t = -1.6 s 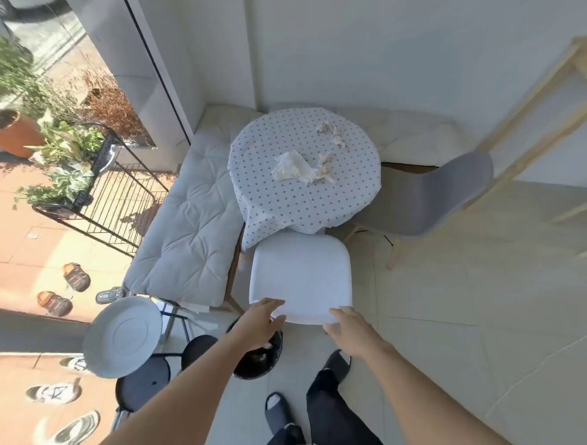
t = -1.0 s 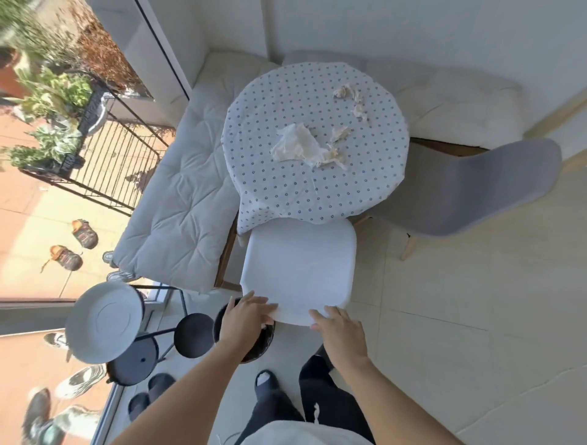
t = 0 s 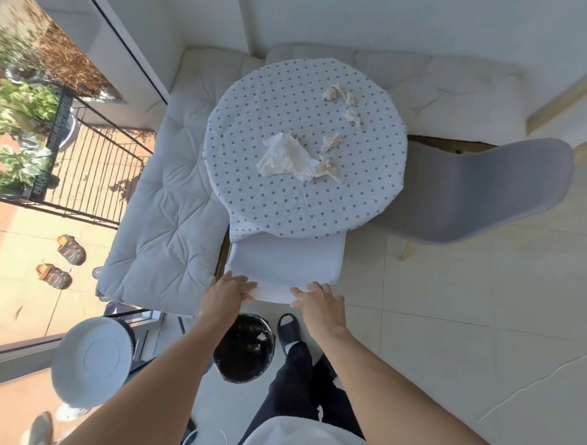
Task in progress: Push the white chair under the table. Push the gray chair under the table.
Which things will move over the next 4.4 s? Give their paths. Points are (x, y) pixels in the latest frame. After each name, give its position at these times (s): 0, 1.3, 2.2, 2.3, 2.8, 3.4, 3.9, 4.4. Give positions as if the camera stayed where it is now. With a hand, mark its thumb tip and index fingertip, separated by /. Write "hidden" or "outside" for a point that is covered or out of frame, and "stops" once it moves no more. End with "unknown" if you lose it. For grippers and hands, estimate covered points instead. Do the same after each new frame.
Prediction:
white chair: (286, 266) (314, 266) stops
gray chair: (468, 193) (468, 193) (468, 193) (468, 193) (465, 177) (463, 180) (457, 173) (450, 171)
left hand: (246, 295)/(255, 282) (487, 278)/(489, 279) (569, 194)/(556, 192) (573, 185)/(557, 183) (585, 179)/(551, 178) (563, 192)/(541, 185) (544, 189)/(532, 172) (527, 173)/(513, 172)
right hand: (302, 303)/(296, 293) outside outside outside outside/(573, 160) (577, 165)/(548, 158) (563, 156)/(537, 150) (541, 145)/(515, 136)

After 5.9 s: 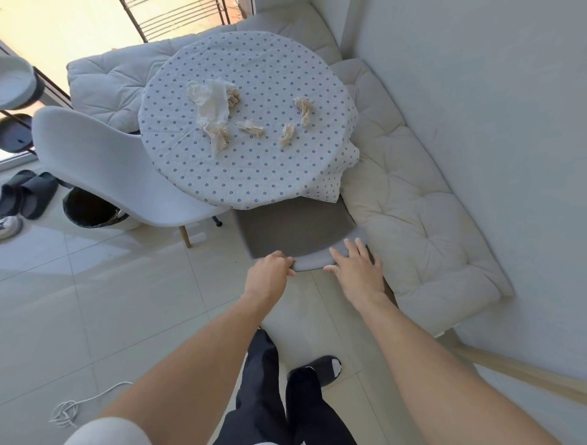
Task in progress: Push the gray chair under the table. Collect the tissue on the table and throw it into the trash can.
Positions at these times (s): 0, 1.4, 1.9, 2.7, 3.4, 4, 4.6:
left hand: (287, 266)/(291, 264) (91, 183)/(101, 175) (22, 147)/(40, 142) (81, 71)/(99, 75) (194, 82)/(202, 60) (192, 100)/(195, 100) (205, 91)/(208, 91)
right hand: (329, 263)/(334, 247) (227, 181)/(241, 163) (190, 169)/(207, 155) (160, 122)/(210, 118) (197, 117)/(245, 100) (217, 136)/(223, 130) (220, 136)/(222, 131)

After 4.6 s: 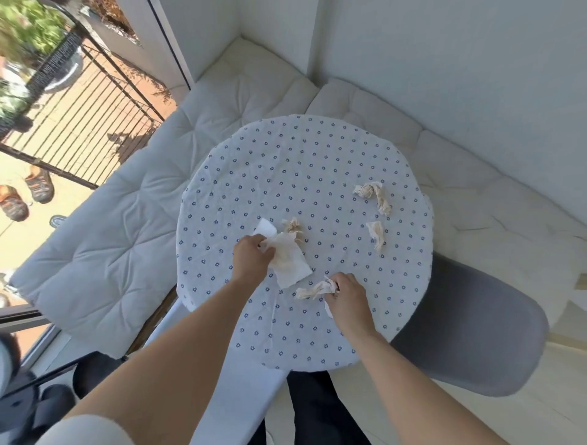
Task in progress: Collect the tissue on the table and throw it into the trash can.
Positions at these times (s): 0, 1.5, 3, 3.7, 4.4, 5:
large white tissue: (284, 256) outside (138, 408) (168, 382) stops
twisted tissue scraps: (318, 290) outside (131, 438) hidden hidden hidden
left hand: (270, 249)/(266, 243) outside outside (101, 426)/(111, 419) outside outside
right hand: (329, 294)/(329, 288) outside (130, 443)/outside (137, 435)/(148, 417) outside outside

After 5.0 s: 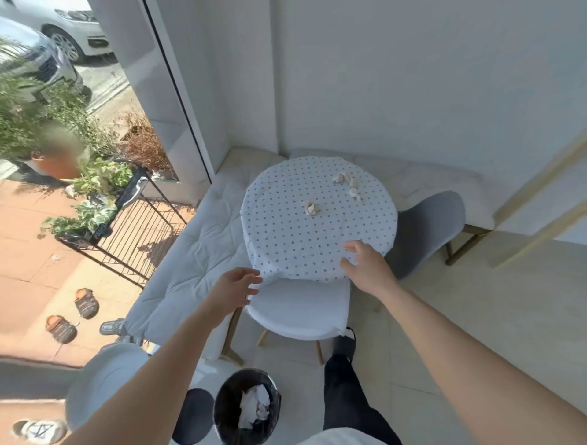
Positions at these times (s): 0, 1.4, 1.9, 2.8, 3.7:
small stained tissue wad: (312, 209) (314, 206) (308, 212) (237, 290) (205, 417)
crumpled tissue scraps: (348, 184) (341, 180) (340, 191) (295, 254) (254, 402)
left hand: (251, 278)/(260, 276) (319, 202)/(317, 197) (313, 208)/(315, 204) (245, 291)/(245, 284) (209, 420)/(207, 415)
right hand: (342, 258)/(346, 245) (337, 188)/(346, 170) (342, 190)/(337, 187) (291, 256)/(287, 249) (254, 401)/(246, 402)

